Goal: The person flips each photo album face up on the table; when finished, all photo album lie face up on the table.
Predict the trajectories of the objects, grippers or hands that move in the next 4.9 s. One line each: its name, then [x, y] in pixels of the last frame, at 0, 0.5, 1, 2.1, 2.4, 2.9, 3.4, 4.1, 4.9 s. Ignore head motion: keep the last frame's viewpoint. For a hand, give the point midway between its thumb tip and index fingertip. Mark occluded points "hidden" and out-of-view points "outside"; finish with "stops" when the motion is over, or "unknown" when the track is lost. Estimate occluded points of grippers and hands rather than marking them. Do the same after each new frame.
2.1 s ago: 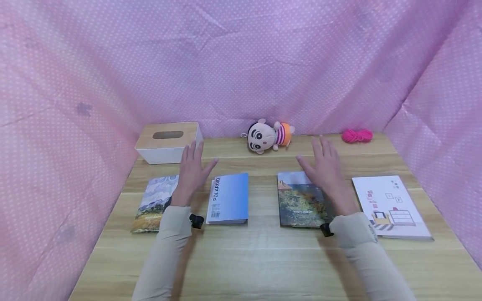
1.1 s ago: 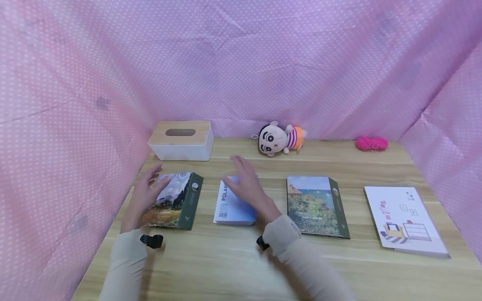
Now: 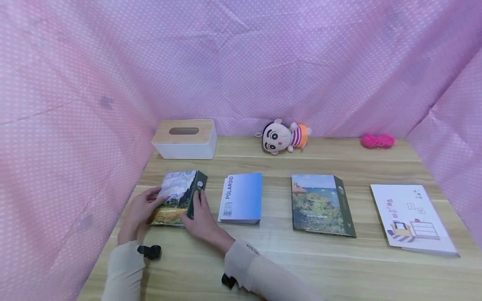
photo album with wheat field painting cover: [178, 197] [179, 195] [182, 192] [174, 189] [169, 189] [162, 190] [163, 193] [161, 195] [161, 196]
left hand: [159, 192] [164, 191] [170, 191] [159, 179] [151, 179] [142, 182] [140, 191] [139, 194] [131, 186]
right hand: [185, 203] [180, 199] [188, 189] [175, 184] [170, 192] [166, 203] [170, 209] [169, 211] [173, 201]

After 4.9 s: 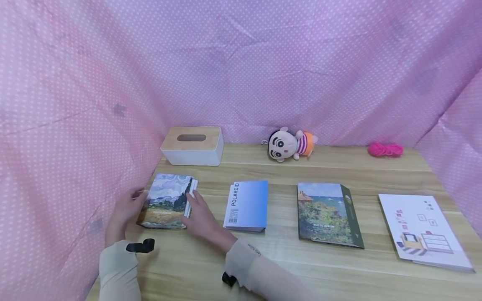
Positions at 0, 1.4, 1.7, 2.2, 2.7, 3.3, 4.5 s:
blue Polaroid photo album: [246, 205] [246, 205] [247, 204] [250, 203] [254, 200] [252, 198] [227, 200]
left hand: [140, 190] [229, 197] [231, 201] [235, 200] [243, 197] [245, 187] [217, 186]
right hand: [180, 205] [262, 194] [260, 195] [262, 191] [263, 184] [256, 182] [235, 201]

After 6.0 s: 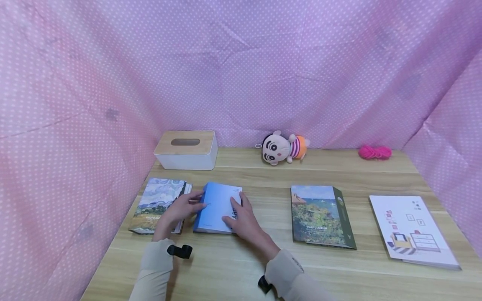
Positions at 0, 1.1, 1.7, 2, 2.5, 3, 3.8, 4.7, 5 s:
left hand: [202, 199] [203, 188] [232, 189] [253, 195] [288, 207] [297, 211] [301, 212] stops
right hand: [224, 208] [239, 198] [288, 193] [314, 197] [334, 206] [338, 210] [338, 206] [343, 200] [342, 196]

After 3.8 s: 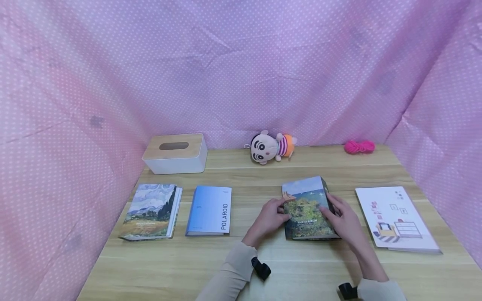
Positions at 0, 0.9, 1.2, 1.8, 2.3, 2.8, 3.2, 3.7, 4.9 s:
photo album with seaside cottage painting cover: [311, 208] [311, 205] [309, 204] [295, 201] [281, 201] [269, 204] [270, 207] [271, 210] [265, 210]
left hand: [290, 208] [293, 208] [292, 206] [282, 196] [271, 185] [257, 189] [254, 194] [252, 201] [243, 203]
right hand: [325, 200] [328, 194] [327, 191] [302, 188] [289, 193] [278, 206] [278, 207] [280, 209] [274, 213]

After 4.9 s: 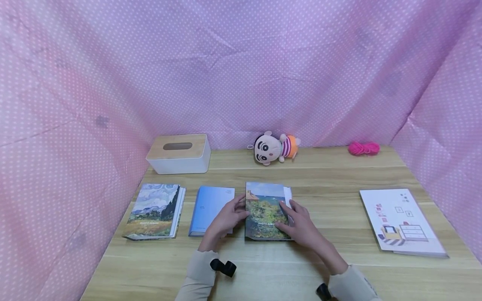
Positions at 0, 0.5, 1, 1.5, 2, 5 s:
left hand: [247, 204] [245, 199] [254, 185] [301, 195] [340, 208] [379, 228]
right hand: [277, 214] [278, 213] [298, 208] [352, 204] [399, 210] [429, 210]

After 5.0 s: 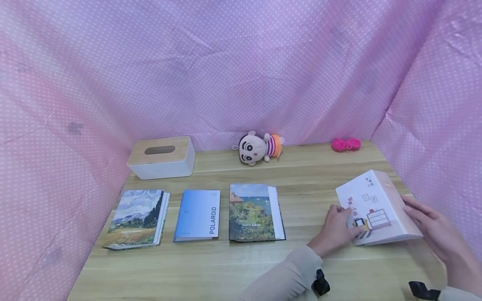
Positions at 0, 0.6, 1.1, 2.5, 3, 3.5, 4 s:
white photo album with cartoon room drawing: [378, 209] [368, 205] [361, 204] [330, 211] [329, 212] [327, 213] [325, 213]
left hand: [361, 222] [358, 212] [356, 199] [317, 205] [314, 208] [309, 209] [305, 211]

